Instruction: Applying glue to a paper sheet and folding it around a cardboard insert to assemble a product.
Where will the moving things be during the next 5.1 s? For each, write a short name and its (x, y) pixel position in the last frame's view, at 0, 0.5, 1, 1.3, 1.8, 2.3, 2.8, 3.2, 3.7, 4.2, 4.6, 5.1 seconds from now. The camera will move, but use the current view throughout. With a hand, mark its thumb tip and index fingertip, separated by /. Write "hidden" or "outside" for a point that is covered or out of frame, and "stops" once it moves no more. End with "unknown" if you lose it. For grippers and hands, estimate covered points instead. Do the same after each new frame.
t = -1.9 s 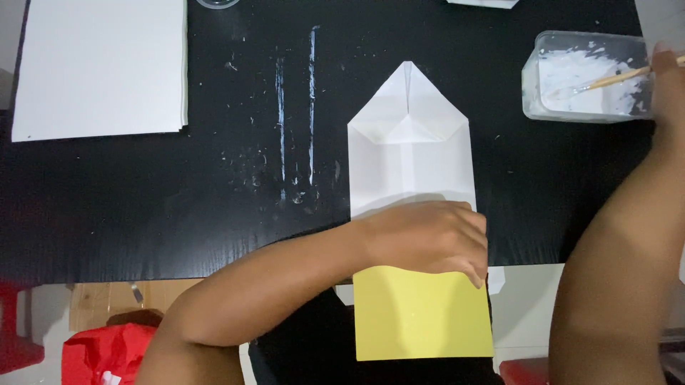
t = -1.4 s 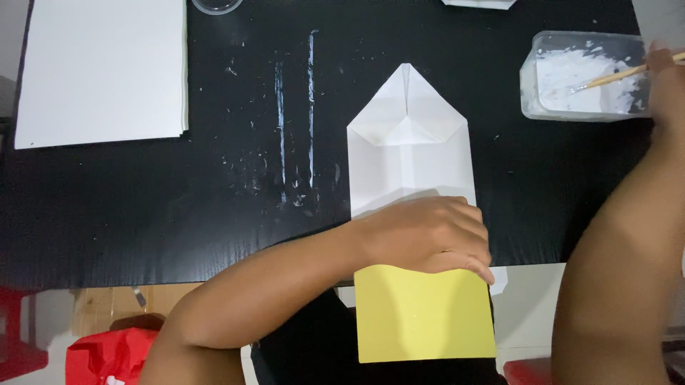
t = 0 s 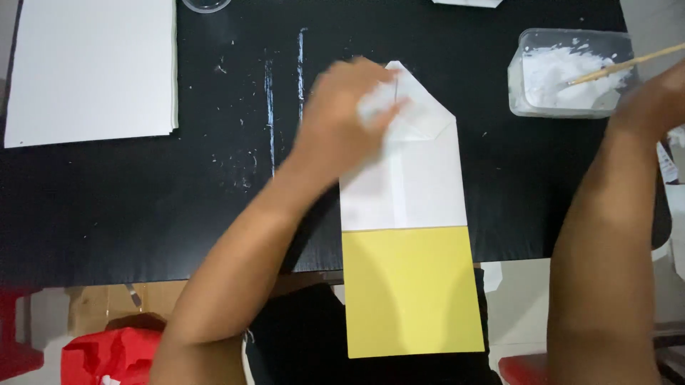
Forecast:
wooden-handled glue brush: hidden (634, 70) (617, 72) stops
left hand: (407, 109)/(407, 85) (395, 142)/(373, 78) (388, 138)/(370, 74) (386, 140)/(370, 75) (389, 134)/(369, 73) (389, 134)/(360, 66) (393, 132)/(366, 58) (392, 126)/(369, 46) (393, 157)/(395, 85) (394, 163)/(400, 107) (395, 161)/(396, 123) (384, 153)/(381, 113)

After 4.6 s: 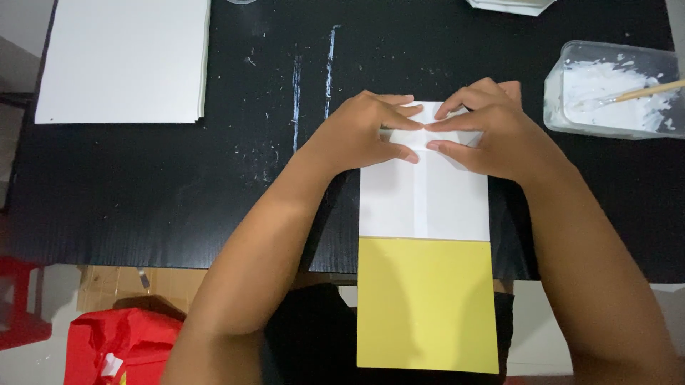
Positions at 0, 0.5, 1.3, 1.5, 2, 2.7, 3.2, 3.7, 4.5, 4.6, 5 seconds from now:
white and yellow folded paper bag: (424, 226) (422, 226) (425, 225) (423, 225) (423, 223) (428, 221) (425, 218) (423, 217) (423, 222) (416, 238) (410, 243)
left hand: (421, 164)/(425, 125) (409, 155)/(409, 115) (417, 155)/(410, 109) (412, 154)/(415, 103) (415, 147)/(416, 114) (407, 140)/(430, 110) (417, 144)/(422, 110) (420, 134)/(413, 111) (419, 125)/(415, 122) (418, 117)/(414, 127) (418, 130)/(422, 117)
right hand: (435, 148)/(433, 132) (438, 146)/(438, 136) (438, 142)/(437, 119) (435, 144)/(436, 118) (436, 145)/(439, 125) (450, 132)/(434, 136) (439, 136)/(437, 120) (440, 134)/(456, 102) (442, 132)/(436, 125) (445, 128)/(439, 129) (440, 141)/(445, 119)

